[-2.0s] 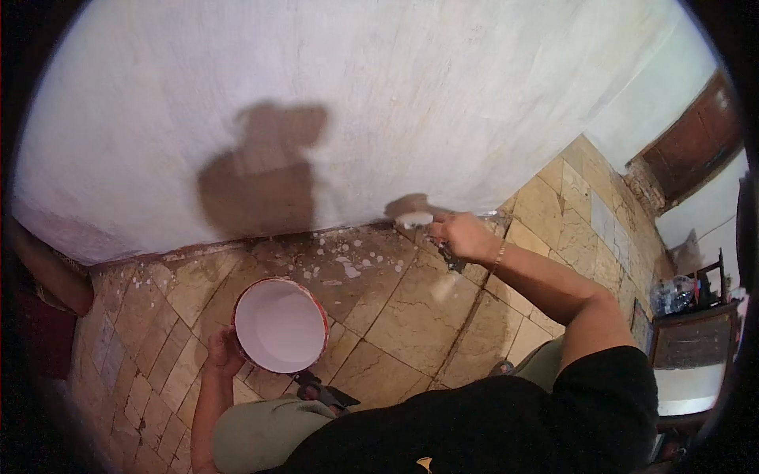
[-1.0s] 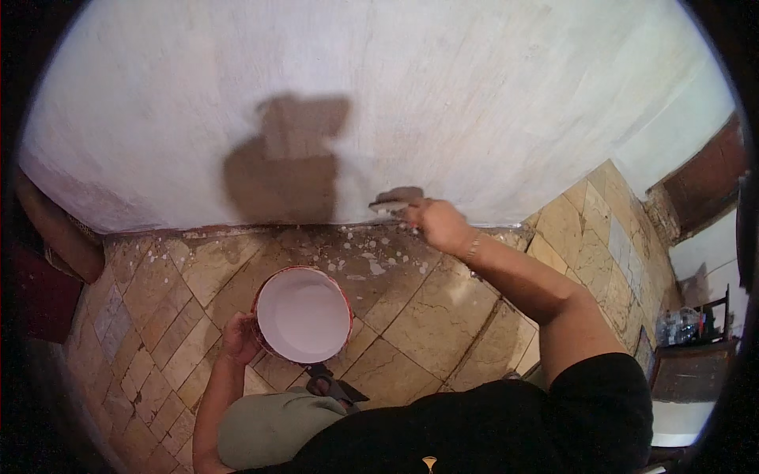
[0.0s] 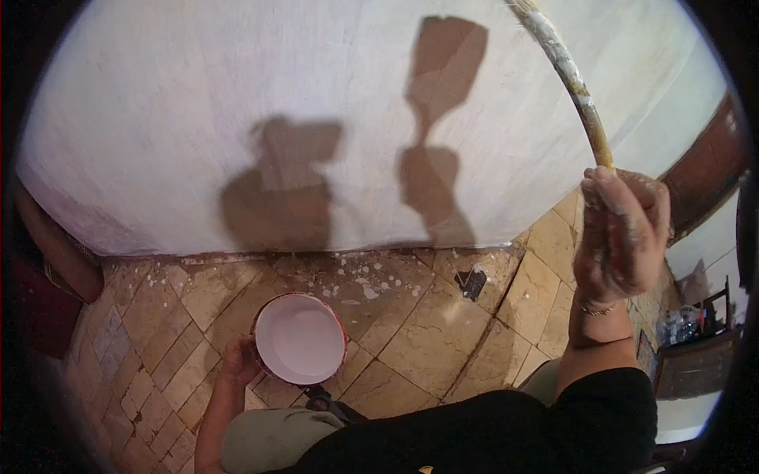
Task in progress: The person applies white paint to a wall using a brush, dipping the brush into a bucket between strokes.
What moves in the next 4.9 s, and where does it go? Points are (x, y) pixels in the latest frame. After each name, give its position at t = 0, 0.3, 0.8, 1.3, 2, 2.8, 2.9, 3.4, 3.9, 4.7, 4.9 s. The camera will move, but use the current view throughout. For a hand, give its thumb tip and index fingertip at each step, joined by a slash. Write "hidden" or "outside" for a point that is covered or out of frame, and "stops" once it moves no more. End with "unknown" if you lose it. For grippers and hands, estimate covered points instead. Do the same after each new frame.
wide paintbrush with wooden handle: (567, 71) (466, 198) (421, 226) (386, 243) (422, 72) (358, 127) (374, 86) (342, 258) (381, 138) (427, 244) (449, 236)
right hand: (571, 185)/(584, 169) (475, 257)/(468, 239) (446, 259)/(435, 243) (404, 273)/(391, 261) (428, 171)/(420, 140) (396, 190)/(372, 170) (390, 192)/(364, 167) (363, 292)/(355, 283) (397, 220)/(375, 191) (443, 276)/(437, 263) (461, 262)/(458, 249)

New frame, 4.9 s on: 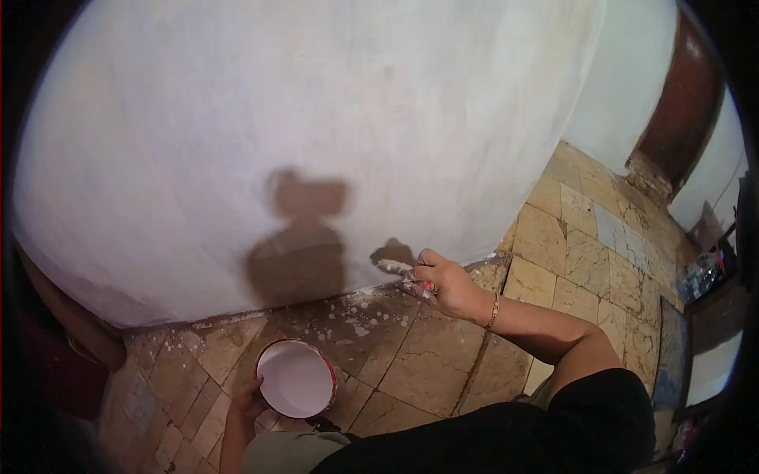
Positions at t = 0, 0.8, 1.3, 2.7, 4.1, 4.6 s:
wide paintbrush with wooden handle: (401, 269) (445, 278) (485, 203) (528, 185) (483, 208) (524, 151)
red and white paint bucket: (295, 378) (363, 352) (367, 347) stops
left hand: (261, 378)/(276, 372) (326, 351)/(338, 346) (318, 344)/(341, 342) (314, 343)/(333, 347) stops
right hand: (418, 290)/(412, 280) (457, 286)/(448, 280) (496, 216)/(495, 209) (556, 214)/(557, 205) (503, 213)/(509, 220) (527, 193)/(531, 182)

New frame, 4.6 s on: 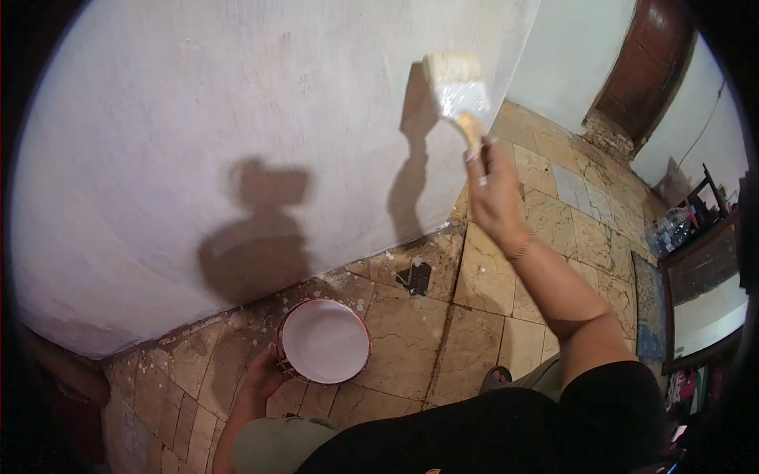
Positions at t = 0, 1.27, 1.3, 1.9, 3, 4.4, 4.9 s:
wide paintbrush with wooden handle: (463, 109) (369, 131) (367, 148) (379, 260) (360, 269) (362, 266) (401, 251)
red and white paint bucket: (324, 340) (328, 340) (328, 340) (327, 341) (327, 344) (288, 374) (288, 373)
left hand: (267, 344)/(288, 344) (272, 352)/(290, 350) (274, 353)/(290, 352) (270, 355)/(289, 350) (269, 353)/(289, 349) (228, 376)/(248, 384) (229, 377)/(243, 389)
right hand: (470, 156)/(474, 143) (398, 180)/(408, 156) (388, 200)/(396, 178) (394, 273)/(397, 265) (378, 281)/(380, 274) (376, 272)/(380, 265) (406, 257)/(409, 251)

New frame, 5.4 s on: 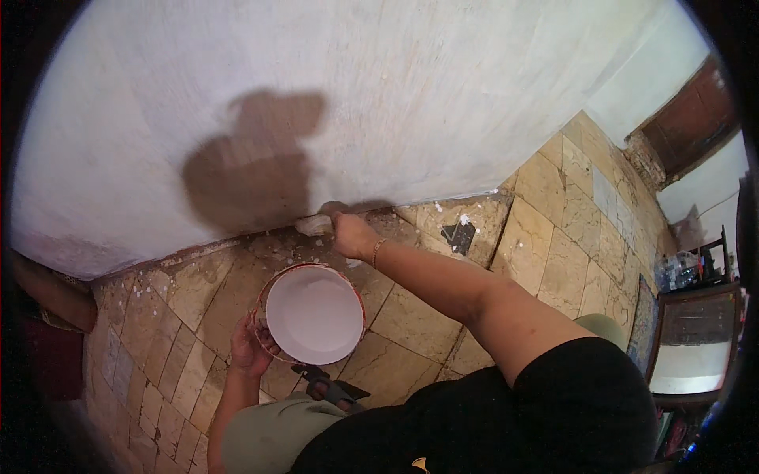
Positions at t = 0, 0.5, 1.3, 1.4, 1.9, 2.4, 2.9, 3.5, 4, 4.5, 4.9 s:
wide paintbrush with wooden handle: (318, 225) (454, 202) (435, 206) (398, 214) (500, 194) (408, 208) (289, 229) (480, 195) (404, 207) (284, 232) (423, 210)
right hand: (338, 234)/(339, 225) (464, 207)/(472, 204) (443, 219)/(447, 211) (416, 231)/(420, 222) (506, 204)/(508, 201) (414, 214)/(420, 210) (304, 233)/(311, 227) (480, 199)/(490, 201) (411, 210)/(415, 204) (306, 238)/(305, 225) (435, 217)/(440, 213)

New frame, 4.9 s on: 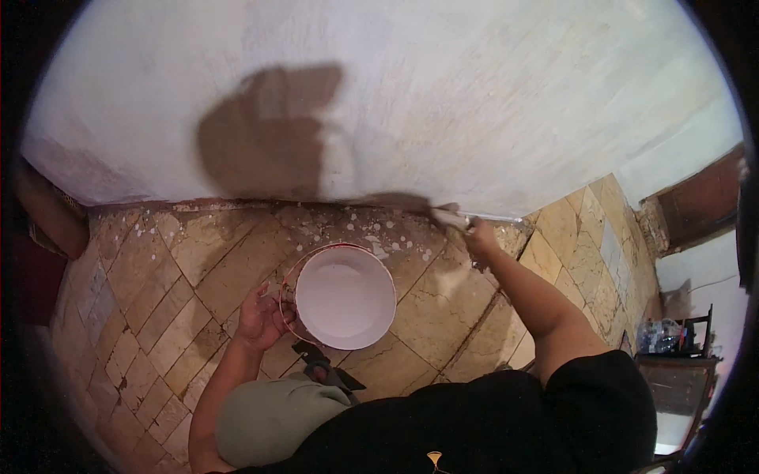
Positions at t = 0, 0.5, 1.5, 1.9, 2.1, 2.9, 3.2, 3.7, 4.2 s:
wide paintbrush with wooden handle: (454, 220) (468, 218) (383, 274) (371, 278) (374, 278) (384, 272) (391, 251) (406, 237) (441, 218)
red and white paint bucket: (344, 296) (345, 297) (329, 285) stops
left hand: (260, 282)/(292, 295) (270, 277)/(297, 289) (265, 242)/(289, 265) (257, 250)/(286, 265) (251, 253)/(281, 266) (211, 246)/(206, 252) (238, 237)/(231, 242) (462, 206)/(455, 212) (469, 200)/(472, 180)
right hand: (464, 230)/(469, 228) (488, 240)/(490, 241) (424, 301)/(429, 289) (413, 295)/(422, 286) (413, 291)/(414, 280) (430, 286)/(425, 273) (427, 270)/(425, 251) (438, 261)/(433, 241) (466, 243)/(455, 233)

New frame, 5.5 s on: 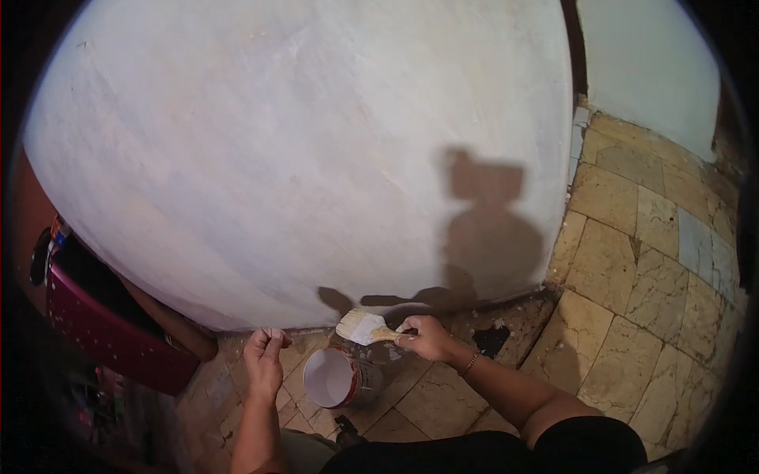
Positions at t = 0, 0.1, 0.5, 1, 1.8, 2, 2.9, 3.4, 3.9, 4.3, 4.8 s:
wide paintbrush with wooden handle: (371, 331) (369, 333) (371, 331) (368, 337) (338, 371) (338, 375) (347, 371) stops
left hand: (277, 333)/(281, 342) (268, 332)/(275, 342) (243, 333)/(252, 351) (238, 368)/(235, 357) (311, 403)/(315, 406) unknown
right hand: (397, 343)/(399, 335) (397, 345)/(399, 337) (399, 345)/(402, 338) (403, 348)/(408, 342) (365, 379)/(371, 370) (364, 381)/(370, 372) (370, 378)/(379, 368) (372, 378)/(383, 367) (373, 376)/(383, 367) (373, 371)/(381, 361) (370, 372)/(375, 362)

